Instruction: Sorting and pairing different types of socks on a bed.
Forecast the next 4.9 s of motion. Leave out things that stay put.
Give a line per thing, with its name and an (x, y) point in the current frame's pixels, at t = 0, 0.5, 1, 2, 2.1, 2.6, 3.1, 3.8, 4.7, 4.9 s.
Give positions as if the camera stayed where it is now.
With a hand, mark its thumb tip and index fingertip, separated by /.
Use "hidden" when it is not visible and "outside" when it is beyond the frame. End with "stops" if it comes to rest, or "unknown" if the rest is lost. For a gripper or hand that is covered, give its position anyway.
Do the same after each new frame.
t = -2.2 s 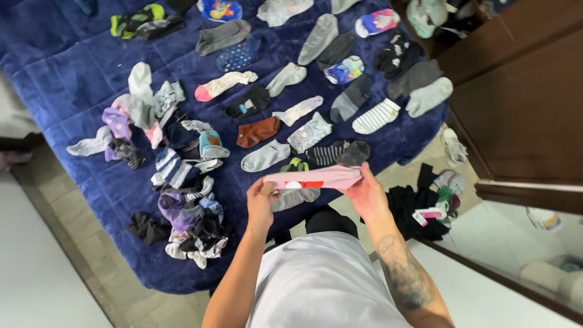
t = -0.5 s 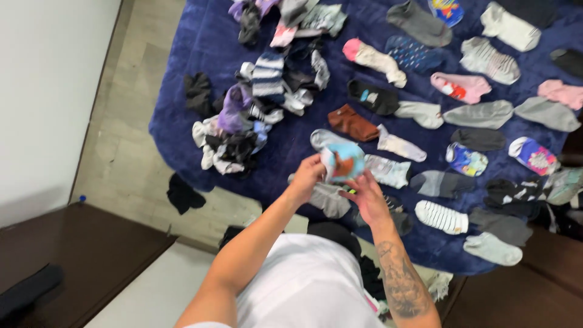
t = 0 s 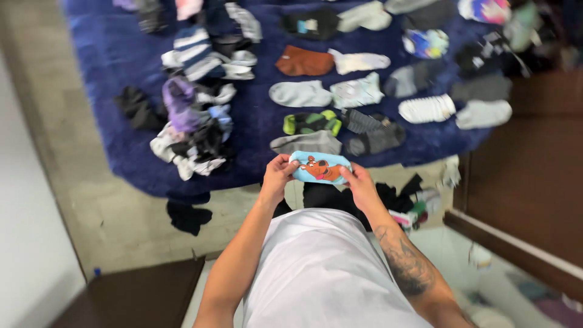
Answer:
light blue Scooby-Doo sock: (320, 168) (394, 158) (444, 41) outside stops
white sock with blue and pink cartoon print: (239, 67) (239, 67) (239, 67) (239, 67) (239, 67) (235, 69) (266, 93) (297, 56) (313, 105) (332, 118)
navy and white striped sock: (196, 53) (196, 53) (196, 53) (196, 53) (196, 53) (189, 67) (231, 99) (241, 116) stops
long white sock: hidden hidden hidden hidden hidden hidden hidden (241, 125) (228, 138) (228, 138)
left hand: (298, 162)/(296, 162) (376, 150)/(366, 152) (454, 20)/(446, 24) (274, 84)/(267, 87) (255, 79)/(246, 83) (238, 77)/(234, 83) (268, 114)/(265, 106) (247, 133)/(234, 116) (305, 113)/(298, 111) (306, 119)/(301, 115)
right hand: (340, 169)/(336, 167) (442, 153)/(437, 156) (515, 17)/(509, 21) (400, 36)/(388, 43) (388, 41)/(377, 47) (356, 85)/(347, 89) (277, 102)/(268, 94) (304, 74)/(298, 58) (331, 103)/(326, 106) (338, 104)/(328, 108)

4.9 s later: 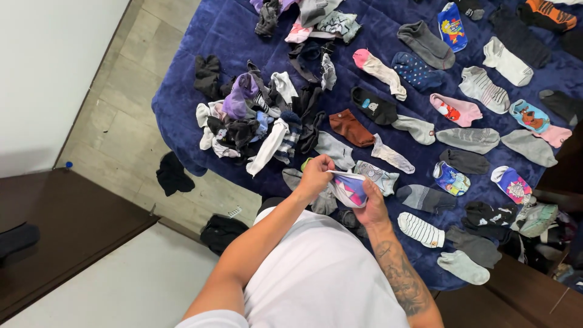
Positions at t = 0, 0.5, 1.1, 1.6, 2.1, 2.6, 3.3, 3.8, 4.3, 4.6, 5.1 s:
white sock with blue and pink cartoon print: (349, 189) (339, 198) (339, 189) (409, 199) (473, 175) (488, 170) (389, 222) (344, 182) hidden hidden hidden
white sock with blue and pink cartoon print: (512, 185) (512, 185) (512, 185) (512, 185) (508, 184) (482, 168) (383, 220) (344, 182) hidden hidden hidden
purple sock: (240, 96) (240, 96) (240, 96) (240, 96) (240, 96) (240, 96) (240, 96) (240, 96) (240, 96) (298, 110) (363, 160)
left hand: (330, 174)/(328, 169) (346, 151)/(349, 163) (336, 167)/(338, 168) (418, 195)/(432, 190) (435, 207)/(436, 204) (486, 196)/(475, 190) (404, 216)/(409, 214) (307, 172)/(303, 170) (239, 93)/(227, 90) (285, 83)/(285, 96) outside
right hand: (361, 182)/(351, 179) (371, 190)/(332, 193) (368, 200)/(357, 192) (451, 206)/(450, 202) (515, 178)/(529, 177) (513, 175)/(519, 180) (439, 221)/(416, 212) (358, 172)/(352, 172) (344, 106)/(340, 101) (288, 113)/(295, 96) (370, 148)/(368, 148)

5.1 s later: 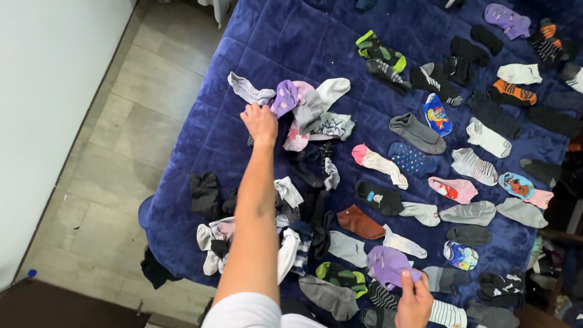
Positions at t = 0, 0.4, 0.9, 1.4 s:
purple sock: (390, 266) (379, 255) (386, 232) (355, 263)
purple sock with flower dots: (284, 97) (284, 108) (302, 147) (352, 271)
left hand: (273, 114)/(267, 109) (279, 131)/(268, 123) (280, 154)/(286, 165) (360, 293)/(349, 303)
right hand: (404, 270)/(400, 268) (396, 271)/(393, 266) (397, 251)/(391, 244) (391, 291)/(378, 281)

